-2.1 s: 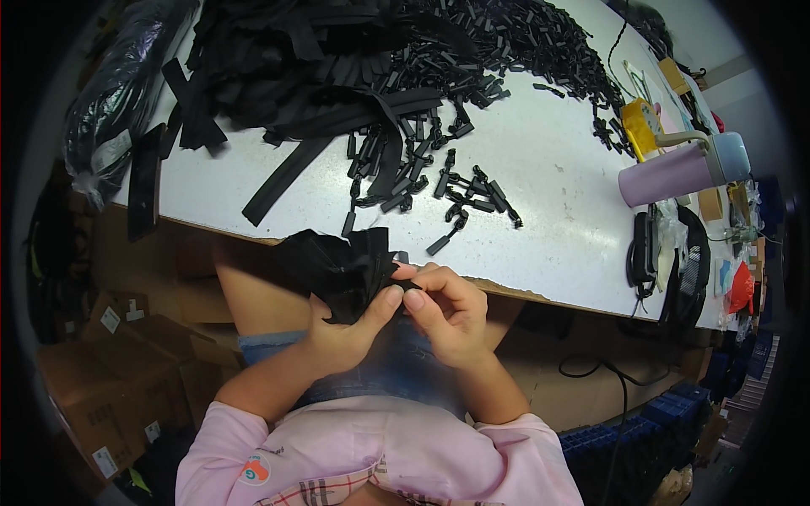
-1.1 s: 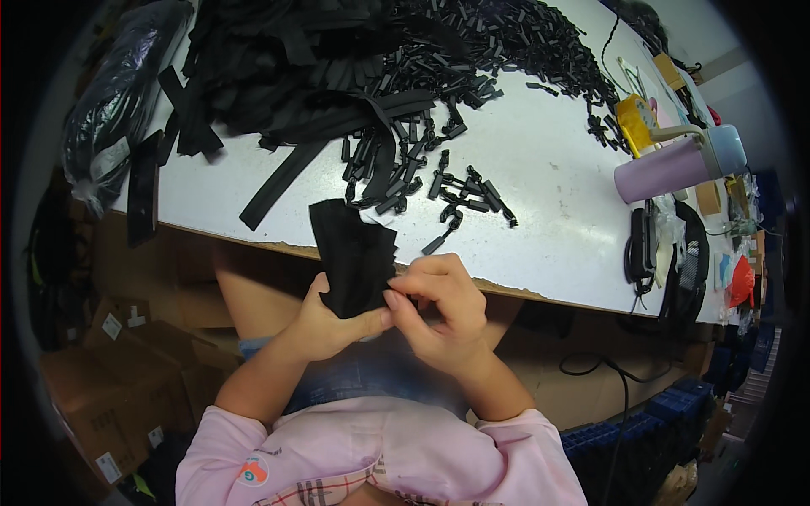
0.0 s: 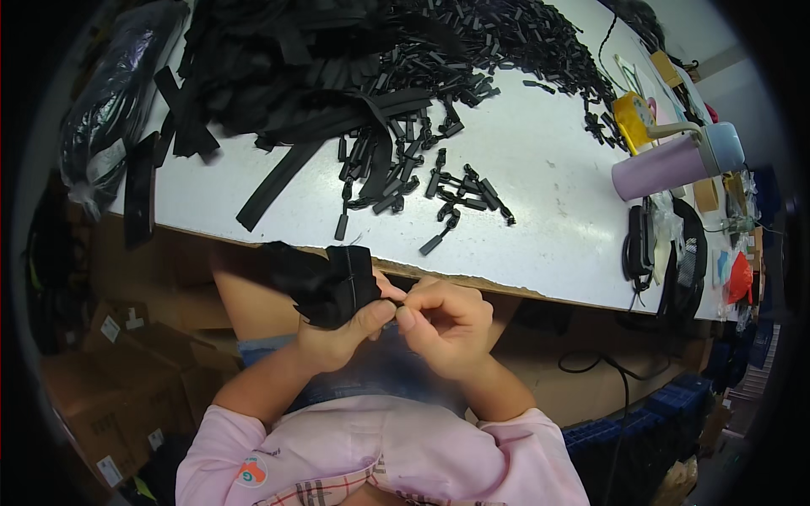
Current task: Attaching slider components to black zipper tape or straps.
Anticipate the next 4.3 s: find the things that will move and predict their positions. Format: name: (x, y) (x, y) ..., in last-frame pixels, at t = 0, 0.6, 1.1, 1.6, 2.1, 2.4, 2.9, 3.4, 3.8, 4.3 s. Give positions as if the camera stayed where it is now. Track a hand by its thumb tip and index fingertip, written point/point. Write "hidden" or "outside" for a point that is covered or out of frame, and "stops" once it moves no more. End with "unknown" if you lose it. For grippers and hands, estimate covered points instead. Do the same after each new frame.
bundle of black zipper tapes: (329, 283) (337, 248) (337, 261) (321, 269) (327, 263) (328, 267) (325, 253) (316, 257) (342, 249) (319, 307)
black zipper slider with pull tab: (437, 239) (441, 247) (393, 267) (389, 265) (395, 280) (394, 281) (399, 282) hidden hidden hidden
left hand: (390, 311)/(396, 299) (388, 284)/(391, 274) (394, 289)/(395, 280) (385, 291)/(384, 270) (386, 292)/(392, 273) (385, 290)/(391, 272) (381, 288)/(386, 277) (372, 282)/(371, 276) (385, 299)/(386, 280) (384, 296)/(380, 284)
right hand: (401, 311)/(404, 312) (460, 219)/(469, 214) (409, 285)/(408, 273) (400, 293)/(404, 281) (398, 292)/(404, 287) (396, 292)/(403, 289) (398, 294)/(401, 286) (380, 318)/(386, 307) (395, 283)/(401, 249) (393, 292)/(390, 289)

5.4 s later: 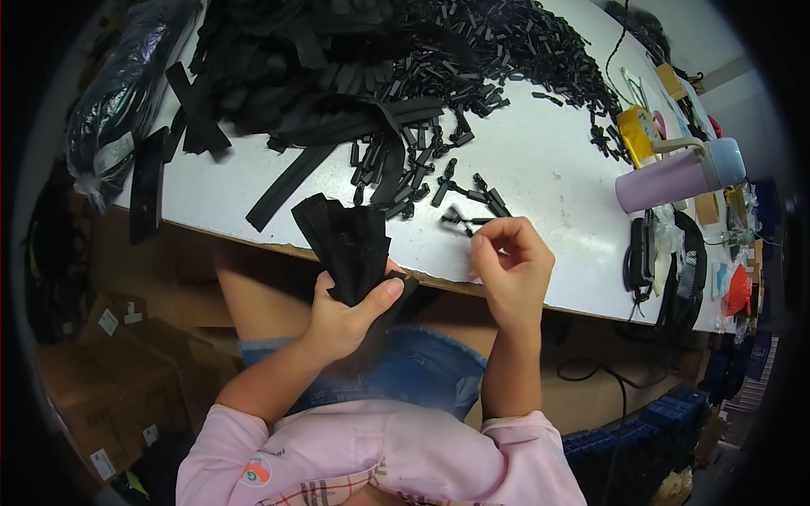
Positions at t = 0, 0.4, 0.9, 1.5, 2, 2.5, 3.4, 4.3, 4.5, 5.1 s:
bundle of black zipper tapes: (347, 247) (353, 242) (353, 246) (363, 261) (334, 264) (341, 264) (326, 280) (304, 243) (332, 250) (349, 261)
black zipper slider with pull tab: (477, 221) (496, 209) (460, 246) (410, 277) (406, 273) hidden hidden hidden hidden hidden
left hand: (399, 285)/(399, 276) (404, 277)/(402, 269) (405, 282)/(406, 273) (404, 293)/(406, 280) (397, 287)/(397, 266) (399, 299)/(406, 280) (387, 309)/(393, 286) (342, 264)/(353, 269) (373, 289)/(377, 289) (392, 292)/(384, 293)
right hand: (475, 238)/(479, 236) (496, 219)/(499, 218) (466, 254)/(470, 249) (425, 287)/(421, 272) (415, 291)/(420, 277) (416, 299)/(416, 298) (403, 304)/(400, 304) (365, 309)/(376, 304) (382, 305)/(388, 291) (621, 314)/(623, 301)

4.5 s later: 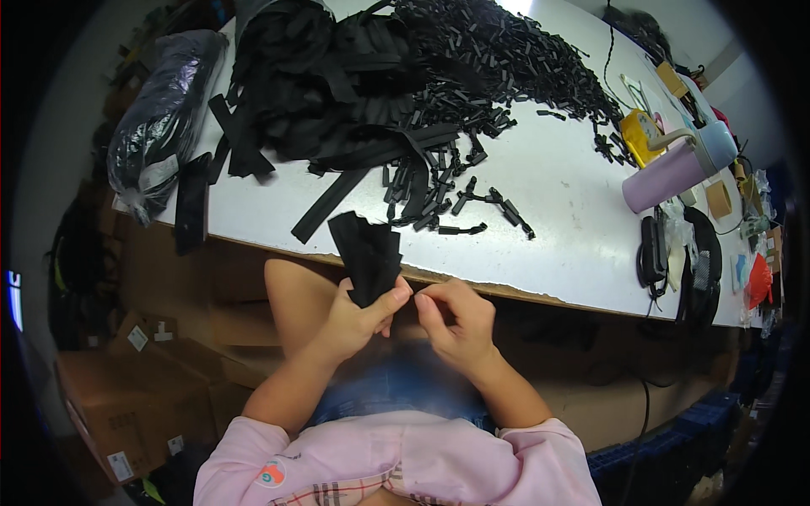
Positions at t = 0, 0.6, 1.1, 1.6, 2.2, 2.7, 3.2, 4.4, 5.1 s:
bundle of black zipper tapes: (368, 257) (384, 268) (329, 274) (392, 259) (405, 273) (370, 264) (380, 261) (398, 349) (377, 262)
black zipper slider with pull tab: (461, 229) (461, 229) (461, 229) (461, 229) (461, 229) (461, 229) (461, 229) (461, 229) (452, 250)
left hand: (405, 290)/(408, 291) (422, 294)/(415, 296) (372, 277)/(386, 274) (419, 295)/(425, 297) (434, 313)/(436, 306) (415, 300)/(409, 294) (420, 291)/(419, 289) (431, 325)/(440, 310) (417, 296)/(422, 289)
right hand: (413, 305)/(418, 293) (625, 292)/(626, 281) (405, 314)/(407, 279) (440, 282)/(449, 246) (427, 303)/(436, 284) (493, 305)/(446, 274) outside/(523, 495) (445, 315)/(438, 311) (488, 255)/(479, 235)

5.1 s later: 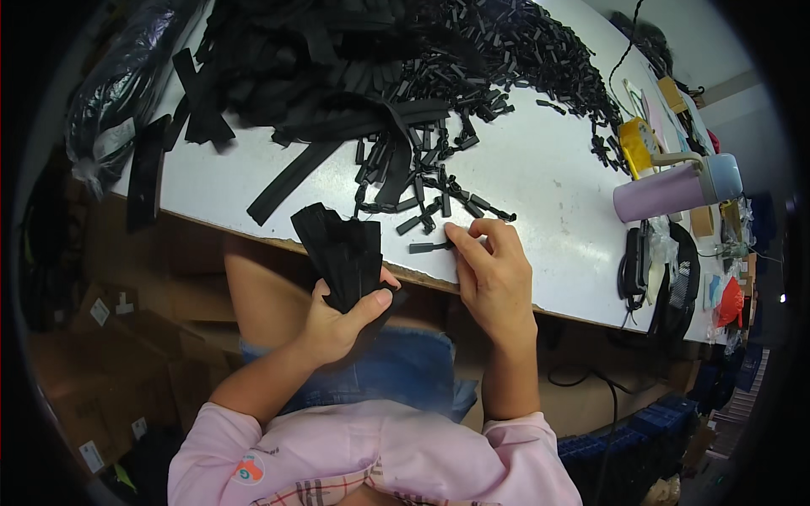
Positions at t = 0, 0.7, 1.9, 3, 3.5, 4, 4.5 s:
bundle of black zipper tapes: (344, 253) (352, 282) (332, 269) (339, 279) (344, 285) (316, 290) (322, 227)
black zipper slider with pull tab: (432, 247) (408, 281) (401, 292) hidden hidden hidden hidden
left hand: (388, 295)/(393, 286) (399, 306)/(401, 292) (398, 300)/(404, 282) (390, 308)/(389, 289) (392, 309)/(392, 293) (381, 308)/(381, 295) (361, 247)/(372, 224)
right hand: (468, 253)/(462, 232) (415, 299)/(420, 287) (409, 297)/(407, 294) (399, 305)/(406, 288) (401, 306)/(407, 292) (378, 325)/(384, 313) (347, 344)/(345, 314)

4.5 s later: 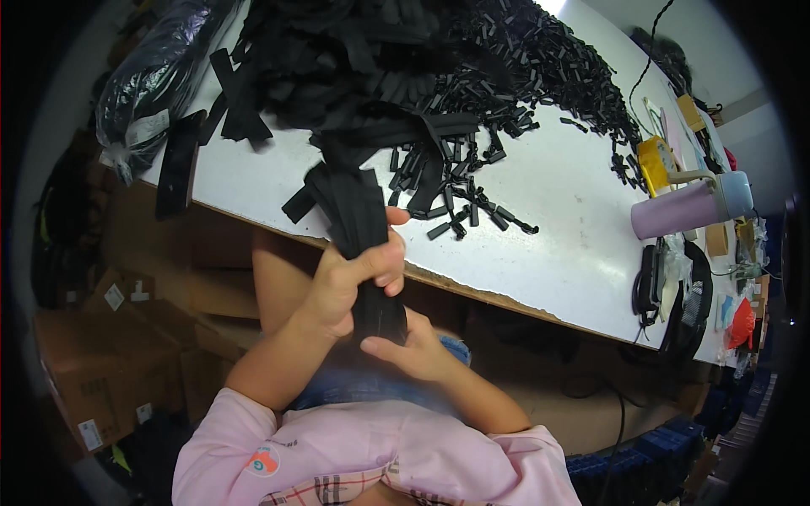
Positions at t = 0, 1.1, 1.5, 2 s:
bundle of black zipper tapes: (357, 228) (407, 245) (440, 266) (449, 287)
left hand: (395, 248)/(405, 228) (447, 338)/(439, 272) (440, 329)/(446, 297) (431, 349)/(434, 324)
right hand: (371, 342)/(371, 313) (452, 303)/(455, 281) (434, 316)/(471, 253) (456, 318)/(473, 287)

